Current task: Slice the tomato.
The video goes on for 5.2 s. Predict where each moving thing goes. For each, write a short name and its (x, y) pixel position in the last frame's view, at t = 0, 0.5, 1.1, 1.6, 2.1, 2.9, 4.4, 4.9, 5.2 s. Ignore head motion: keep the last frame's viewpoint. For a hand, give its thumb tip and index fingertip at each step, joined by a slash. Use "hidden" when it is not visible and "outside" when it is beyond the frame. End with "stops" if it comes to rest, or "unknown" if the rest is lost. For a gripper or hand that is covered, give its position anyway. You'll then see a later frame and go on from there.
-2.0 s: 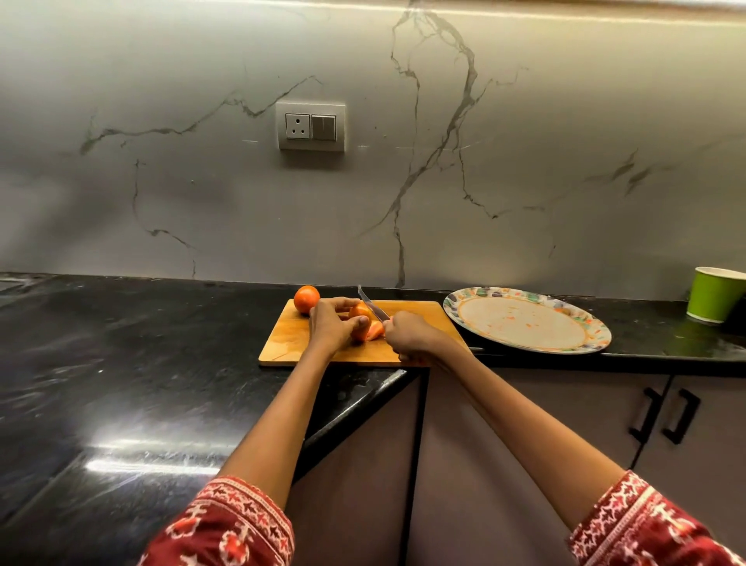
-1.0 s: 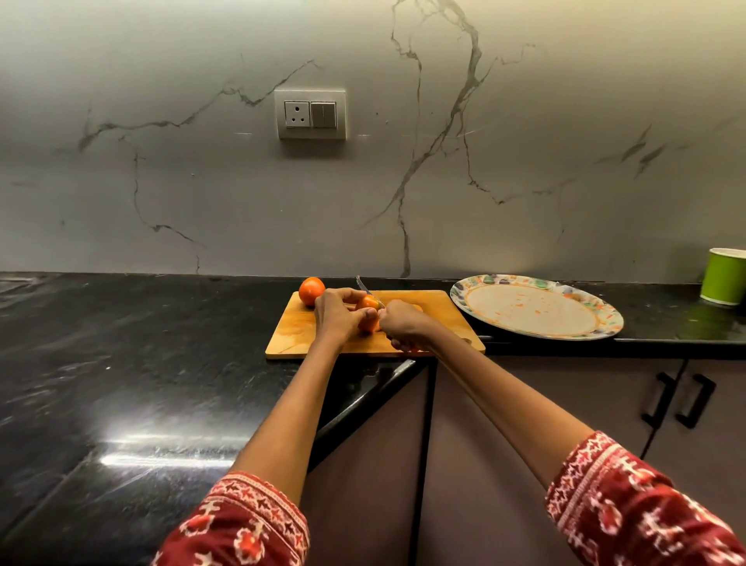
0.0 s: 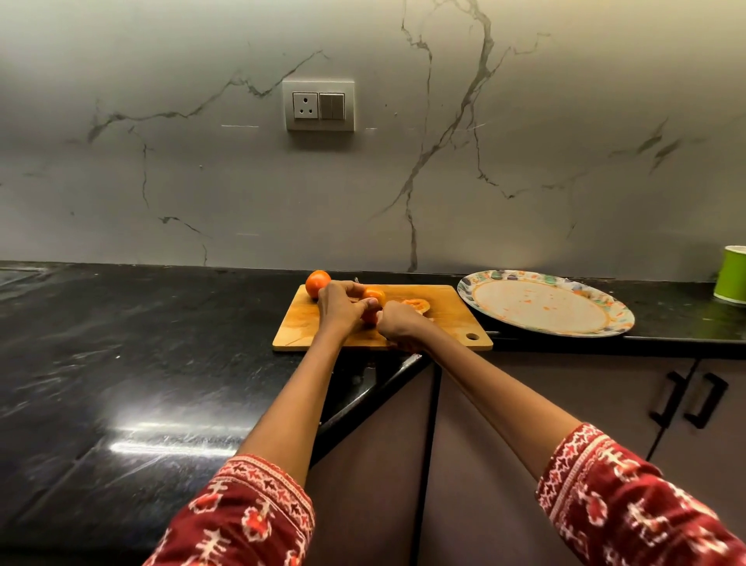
small knife with red handle: (373, 306) (375, 312) (378, 316) (386, 322) (392, 328) (395, 329) (396, 302) (414, 302) (430, 309)
left hand: (376, 299)/(364, 289) (373, 302)/(364, 292) (372, 303)/(363, 289) (381, 305)/(370, 304) (386, 305)/(365, 292) (393, 319)/(362, 293) (394, 316)/(376, 296) stops
right hand: (379, 321)/(381, 334) (378, 329)/(380, 340) (388, 337)/(388, 337) (392, 337)/(402, 343) (395, 345)/(400, 349) (398, 347)/(402, 358) (408, 314)/(413, 335) (421, 317)/(423, 336) (438, 319)/(443, 339)

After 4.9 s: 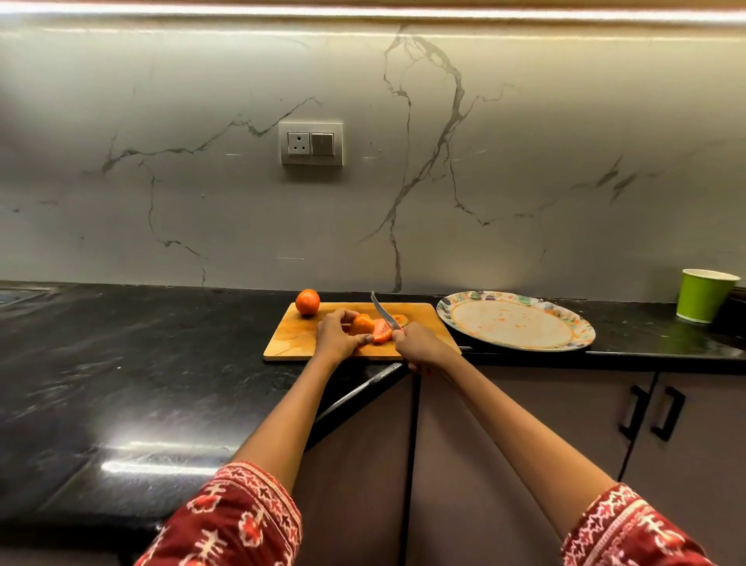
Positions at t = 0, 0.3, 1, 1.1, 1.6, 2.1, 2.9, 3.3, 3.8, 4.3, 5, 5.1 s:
small knife with red handle: (388, 317) (402, 324) (392, 296) (397, 293) (388, 293) (382, 289) (393, 277) (396, 284) (379, 287) (375, 281) (372, 298) (375, 292)
red tomato: (362, 327) (362, 326) (362, 313) (361, 313) (364, 314) (362, 312) (347, 330) (342, 323) (353, 311) (361, 307) stops
left hand: (372, 336)/(358, 317) (372, 335)/(358, 315) (370, 315)/(357, 302) (370, 317)/(356, 301) (369, 323)/(365, 307) (369, 318)/(362, 304) (352, 342)/(338, 316) (353, 330)/(339, 314) (363, 315)/(351, 301) (368, 314)/(361, 295) (367, 313)/(357, 299) (366, 311)/(357, 299)
right hand: (395, 331)/(396, 348) (410, 334)/(414, 351) (401, 308)/(406, 317) (406, 306)/(411, 313) (400, 304)/(404, 311) (394, 303)/(396, 308) (393, 306)/(395, 298) (393, 299)/(395, 303) (375, 305)/(375, 309) (386, 290)/(380, 304) (381, 309)/(377, 327) (381, 302)/(377, 319)

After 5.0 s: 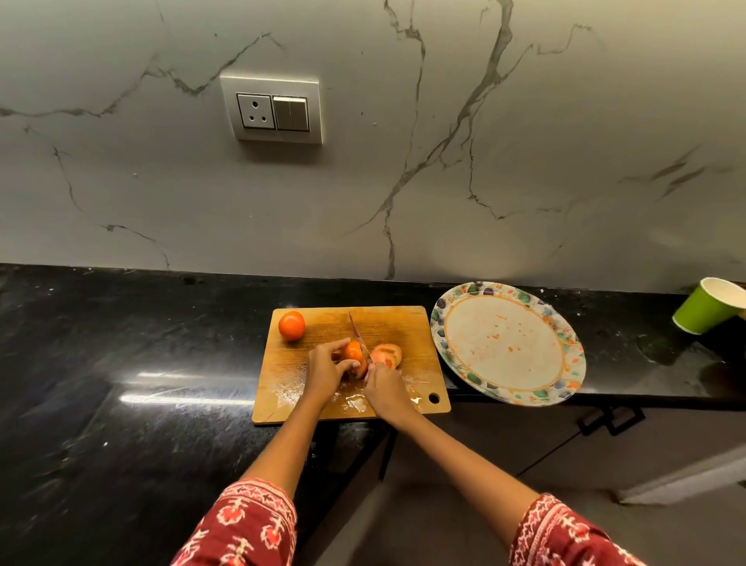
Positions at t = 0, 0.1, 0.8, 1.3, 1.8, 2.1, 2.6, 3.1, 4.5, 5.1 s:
small knife with red handle: (362, 345) (366, 341) (358, 336) (352, 340) (360, 346) (357, 341) (352, 339) (346, 337) (349, 376) (351, 382)
red tomato: (354, 356) (355, 356) (352, 353) (347, 353) (351, 355) (352, 354) (352, 354) (348, 352) (339, 355) (336, 355)
left hand: (357, 363)/(347, 337) (356, 361)/(346, 337) (357, 361)/(350, 339) (349, 359)/(341, 340) (351, 359)/(343, 340) (350, 359)/(342, 342) (348, 361)/(341, 343) (344, 361)/(337, 344) (339, 367)/(334, 343) (345, 369)/(340, 351)
right hand: (372, 366)/(368, 379) (372, 360)/(368, 373) (364, 360)/(360, 373) (359, 362)/(358, 368) (366, 367)/(365, 375) (363, 364)/(361, 376) (358, 366)/(357, 382) (355, 372)/(355, 372) (363, 396)/(361, 390) (365, 405)/(363, 394)

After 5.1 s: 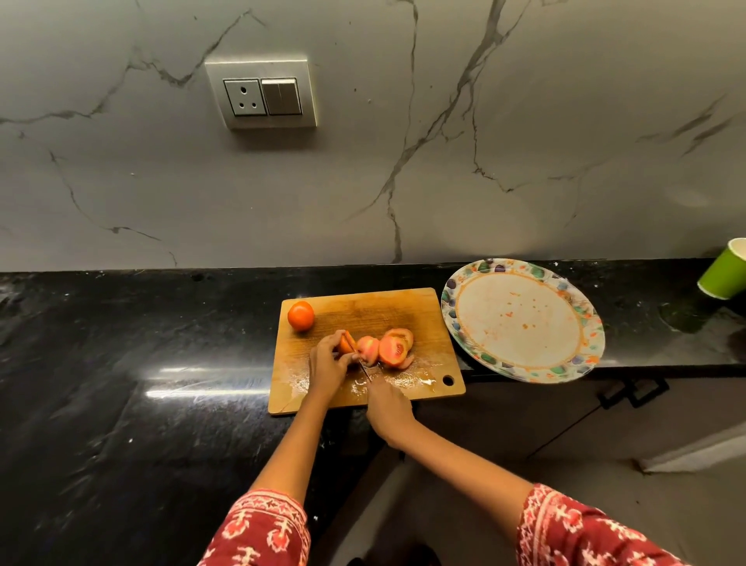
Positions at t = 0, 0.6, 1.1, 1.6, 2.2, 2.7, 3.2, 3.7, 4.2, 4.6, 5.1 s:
small knife with red handle: (364, 369) (365, 370) (406, 320) (417, 301) (409, 300) (394, 304) (392, 313) (383, 324) (399, 315) (364, 323) (359, 334)
red tomato: (346, 343) (330, 346) (346, 346) (332, 346) (347, 345) (342, 350) (343, 347) (343, 342) (349, 331) (354, 337) (349, 339)
left hand: (356, 356)/(351, 339) (342, 350)/(337, 342) (361, 361)/(340, 326) (375, 331)/(376, 312) (358, 348)/(345, 316) (341, 370)/(324, 328) (355, 362)/(334, 326) (357, 356)/(344, 332) (365, 338)/(346, 309) (359, 353)/(352, 322) (360, 351)/(351, 324)
right hand: (379, 391)/(377, 380) (390, 394)/(386, 390) (406, 345)/(414, 349) (416, 324)/(421, 330) (397, 329)/(408, 322) (383, 344)/(397, 332) (380, 350)/(394, 346) (374, 358)/(380, 354) (388, 335)/(392, 338) (377, 340)/(369, 352) (372, 348)/(367, 364)

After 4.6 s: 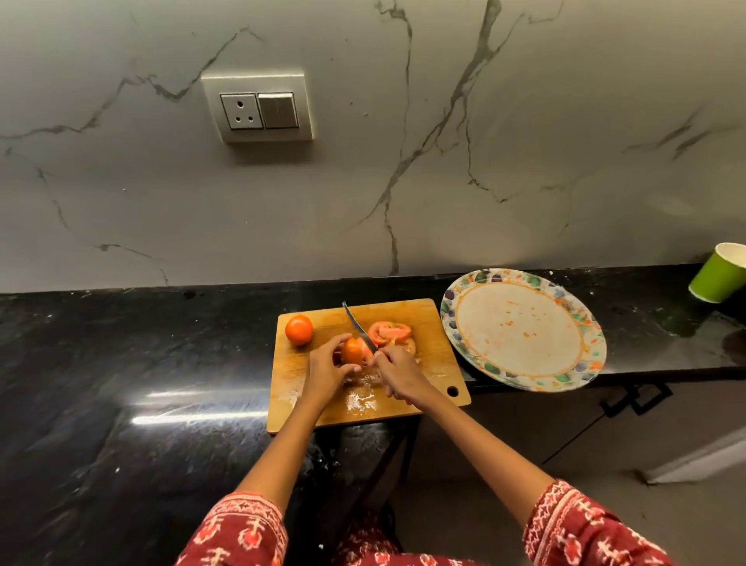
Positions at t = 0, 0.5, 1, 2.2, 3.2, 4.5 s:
small knife with red handle: (365, 336) (359, 347) (353, 351) (360, 354) (384, 335) (371, 343)
red tomato: (354, 351) (350, 353) (348, 356) (351, 358) (349, 377) (355, 359)
left hand: (360, 367)/(352, 336) (361, 366)/(350, 338) (364, 368)/(347, 339) (359, 373)/(349, 345) (359, 397)/(348, 352) (362, 371)/(352, 348)
right hand: (379, 353)/(371, 366) (374, 362)/(369, 379) (369, 364)/(369, 377) (374, 381)/(374, 369) (391, 354)/(387, 367) (380, 363)/(372, 377)

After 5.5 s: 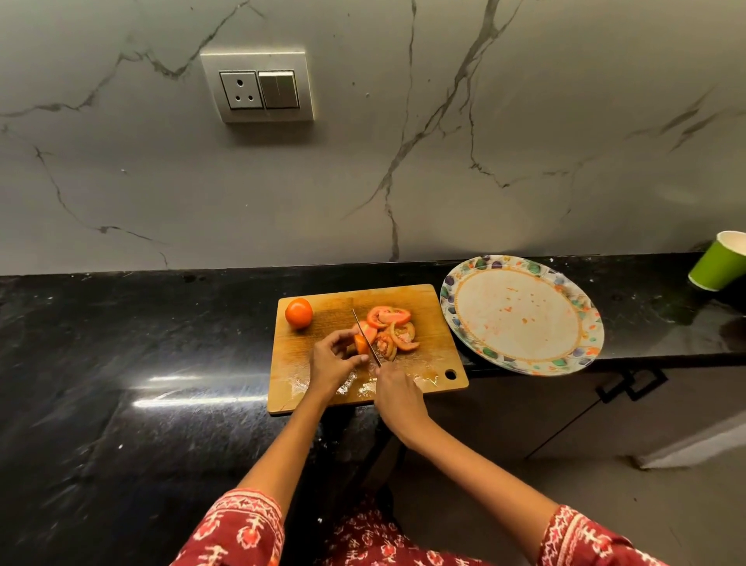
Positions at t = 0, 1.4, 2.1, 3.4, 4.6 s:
small knife with red handle: (368, 344) (374, 354) (385, 371) (360, 348) (362, 340)
left hand: (366, 361)/(356, 333) (368, 359)/(359, 333) (366, 356)/(358, 330) (353, 352)/(346, 333) (361, 355)/(353, 333)
right hand: (381, 369)/(382, 368) (382, 368)/(381, 367) (404, 391)/(403, 389) (369, 365)/(371, 376) (370, 358)/(371, 366)

